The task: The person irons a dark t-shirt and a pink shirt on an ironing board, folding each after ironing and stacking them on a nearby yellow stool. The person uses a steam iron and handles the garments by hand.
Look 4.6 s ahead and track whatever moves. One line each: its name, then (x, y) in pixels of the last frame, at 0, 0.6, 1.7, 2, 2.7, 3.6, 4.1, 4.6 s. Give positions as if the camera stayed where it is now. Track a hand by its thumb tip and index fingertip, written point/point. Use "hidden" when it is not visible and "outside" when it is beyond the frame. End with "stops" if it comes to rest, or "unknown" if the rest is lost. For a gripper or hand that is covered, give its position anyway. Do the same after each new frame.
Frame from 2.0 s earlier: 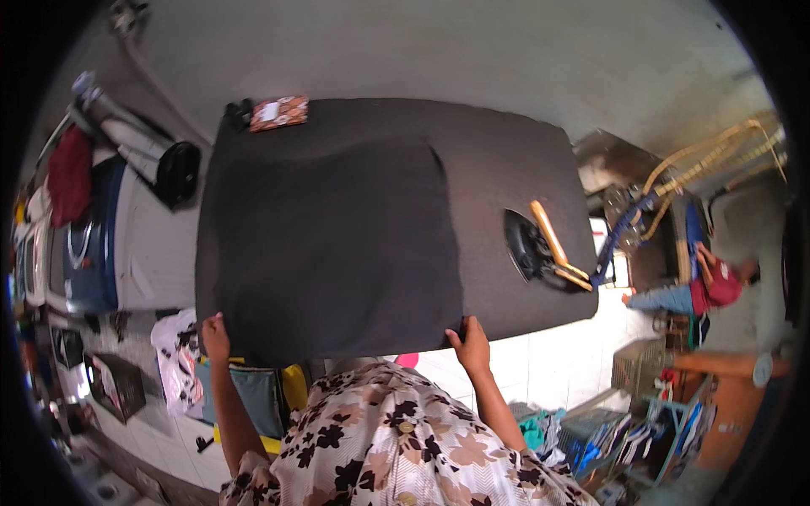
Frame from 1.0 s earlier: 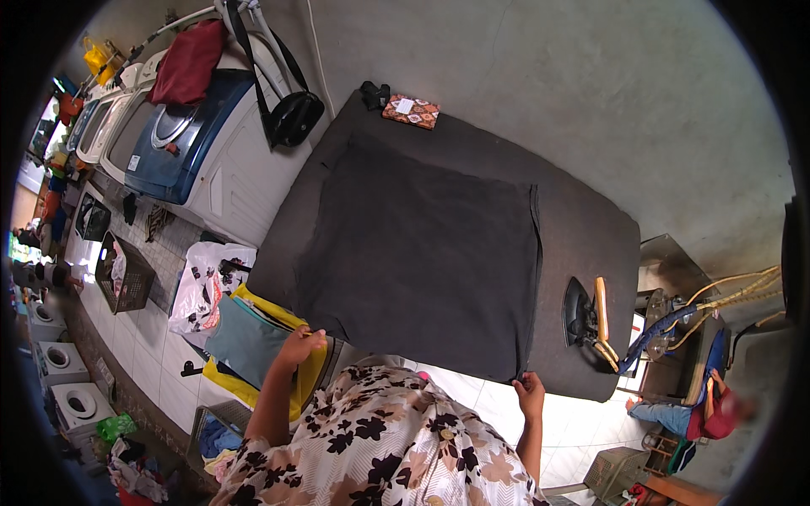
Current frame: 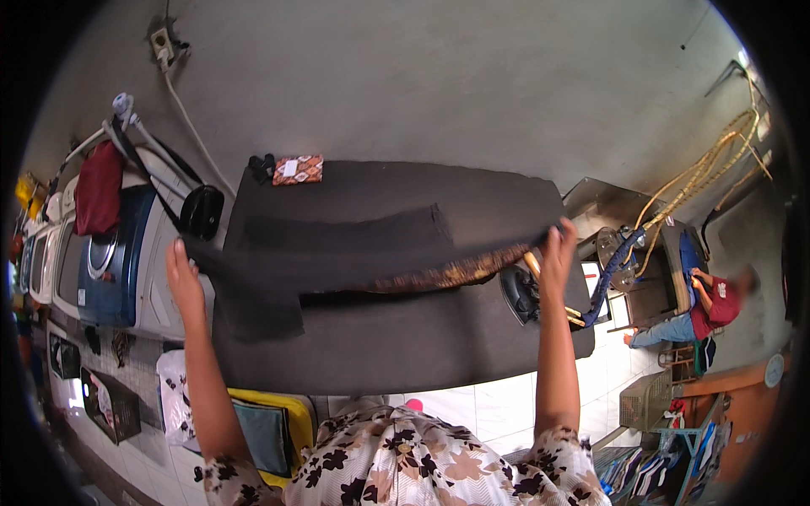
dark printed t-shirt: (361, 259) (367, 87) (373, 292) stops
steam iron with wooden handle: (523, 291) (523, 291) (523, 291) (523, 291) (524, 282) (274, 309) (466, 319) (384, 309)
left hand: (175, 244)/(179, 239) (149, 42)/(162, 39) (259, 378)/(261, 374) (295, 338)/(281, 319) (260, 358)/(251, 356) (264, 363)/(258, 359) (265, 322)/(250, 305) (254, 303)/(250, 307)
right hand: (554, 230)/(559, 219) (608, 64)/(608, 59) (501, 366)/(500, 361) (447, 341)/(471, 321) (528, 262)/(541, 255) (261, 300)/(274, 284) (474, 303)/(492, 307) (384, 327)/(396, 309)

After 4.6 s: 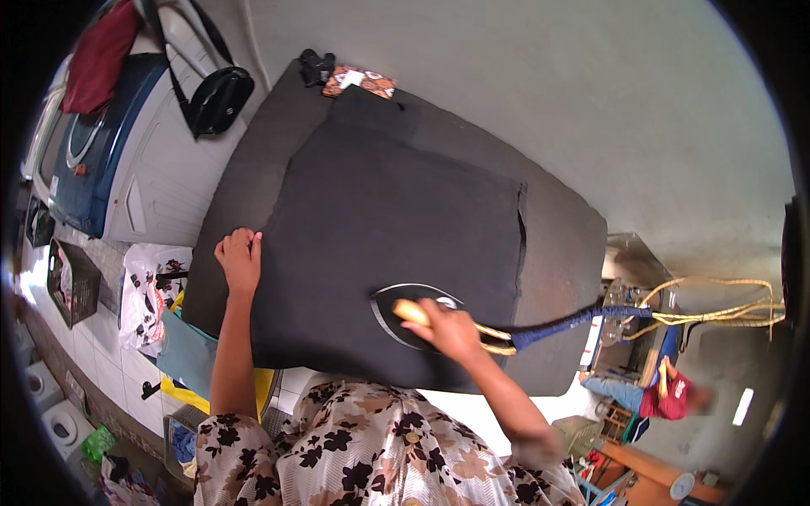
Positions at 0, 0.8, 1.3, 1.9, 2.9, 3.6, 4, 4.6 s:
dark printed t-shirt: (386, 250) (386, 250) (386, 250) (386, 250) (391, 281) (404, 284) (399, 278) (379, 280)
steam iron with wooden handle: (421, 318) (413, 287) (487, 318) (539, 343) (562, 337) (562, 337) (562, 337) (549, 332)
left hand: (259, 236)/(252, 239) (256, 237)/(251, 241) (268, 245)/(259, 227) (242, 277)/(230, 263) (217, 279)/(208, 280) (297, 148)/(288, 151) (275, 211)/(256, 217) (258, 223)/(259, 221)
right hand: (407, 326)/(425, 308) (407, 279)/(432, 272) (483, 301)/(499, 301) (545, 322)/(554, 332) (498, 359)/(503, 361) (532, 219)/(527, 223) (543, 253)/(562, 247) (559, 321)/(568, 327)

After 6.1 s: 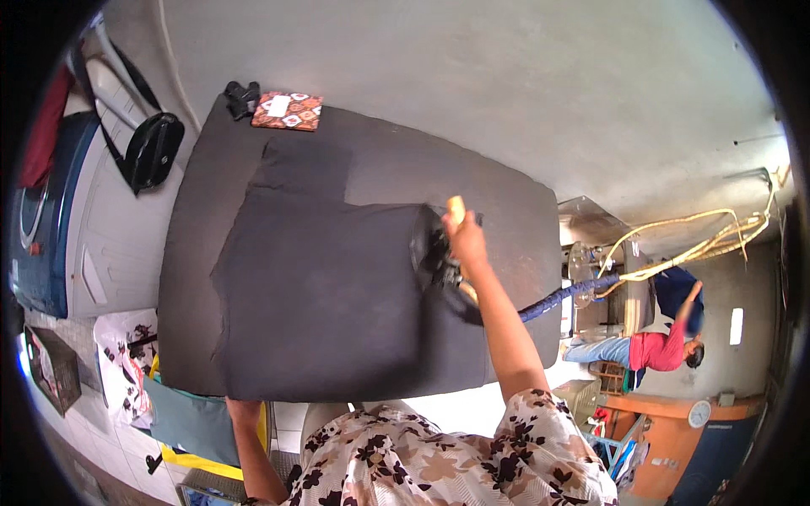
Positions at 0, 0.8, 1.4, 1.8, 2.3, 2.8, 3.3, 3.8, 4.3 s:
dark printed t-shirt: (335, 297) (362, 311) (366, 313) (369, 289) (382, 291) (379, 285) (376, 287) (435, 259) (436, 182)
steam iron with wooden handle: (442, 247) (508, 241) (522, 251) stops
left hand: (241, 385)/(243, 374) (296, 456)/(293, 459) (147, 289)/(174, 269) (229, 315)/(217, 317) (211, 337)/(209, 340) (208, 330)/(209, 330) (205, 331)/(205, 325) (77, 252)/(84, 225) unknown
right hand: (446, 217)/(463, 223) (501, 235)/(521, 218) (509, 315)/(502, 317) (484, 323)/(486, 309) (472, 331)/(474, 323) (470, 307)/(467, 299) (485, 317)/(483, 303) (607, 273)/(621, 244) (707, 234)/(720, 221)

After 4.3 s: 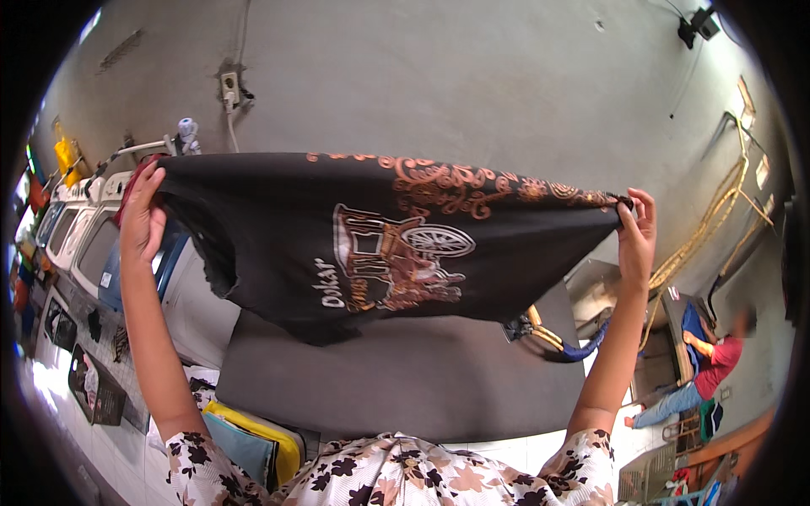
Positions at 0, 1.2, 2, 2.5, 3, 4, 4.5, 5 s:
dark printed t-shirt: (380, 240) (391, 279) (392, 354) (385, 359) (375, 357) (379, 367) stops
left hand: (155, 177)/(160, 161) (240, 273)/(240, 261) (262, 389)/(258, 386) (287, 401)/(278, 379) (337, 378)/(341, 373) (278, 334)/(279, 344) (283, 319)/(274, 322) (309, 281)/(302, 284)
right hand: (623, 207)/(633, 187) (550, 313)/(556, 294) (504, 391)/(506, 386) (471, 387)/(486, 371) (360, 335)/(366, 333) (432, 381)/(434, 364) (477, 358)/(481, 346) (469, 300)/(465, 292)

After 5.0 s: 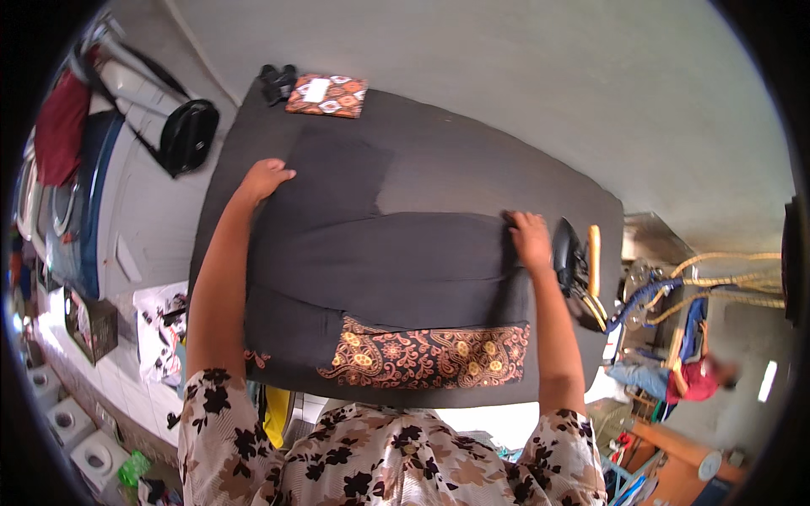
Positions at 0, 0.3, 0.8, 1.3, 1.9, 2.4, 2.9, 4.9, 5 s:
dark printed t-shirt: (386, 288) (377, 306) (380, 319) (375, 317) (385, 328) (385, 328) (386, 327) (400, 329) (400, 329)
left hand: (293, 174)/(283, 176) (241, 241)/(230, 235) (262, 343)/(253, 342) (256, 329)/(253, 330) (253, 255)/(247, 256) (272, 266)/(266, 251) (401, 384)/(408, 355) (391, 307)/(381, 278) (406, 303)/(398, 275)
right hand: (520, 230)/(518, 218) (556, 298)/(557, 289) (471, 346)/(477, 342) (352, 327)/(364, 328) (486, 330)/(492, 317) (516, 331)/(526, 312) (497, 352)/(510, 344) (445, 351)/(471, 325) (449, 354)/(475, 329)

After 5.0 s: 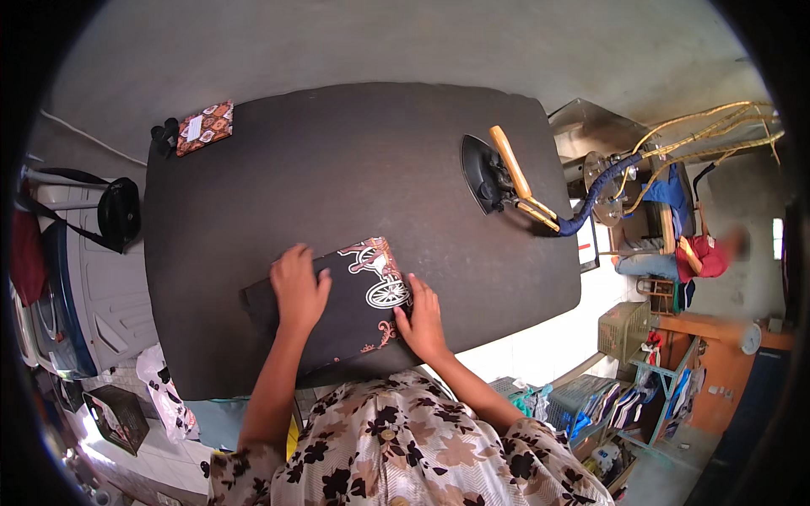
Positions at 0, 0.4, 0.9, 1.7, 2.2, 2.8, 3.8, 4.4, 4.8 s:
dark printed t-shirt: (332, 304) (337, 280) (363, 212) (361, 275) (361, 275) (361, 275) (361, 275) (350, 290) (278, 438)
steam iron with wooden handle: (492, 171) (492, 171) (492, 171) (492, 170) (352, 258) (346, 253) (455, 194) stops
left hand: (326, 276)/(309, 253) (340, 212)/(345, 209) (289, 277)/(293, 270) (310, 338)/(304, 336) (311, 341)/(302, 341) (312, 342)/(304, 342) (325, 320)/(301, 299) (317, 320)/(316, 309) (270, 468)/(266, 454)
right hand: (393, 311)/(408, 277) (420, 284)/(419, 270) (430, 292)/(411, 286) (496, 154)/(516, 156) (341, 252)/(361, 232) (330, 252)/(348, 232) (456, 171)/(476, 163) (392, 303)/(398, 304) (277, 431)/(291, 421)

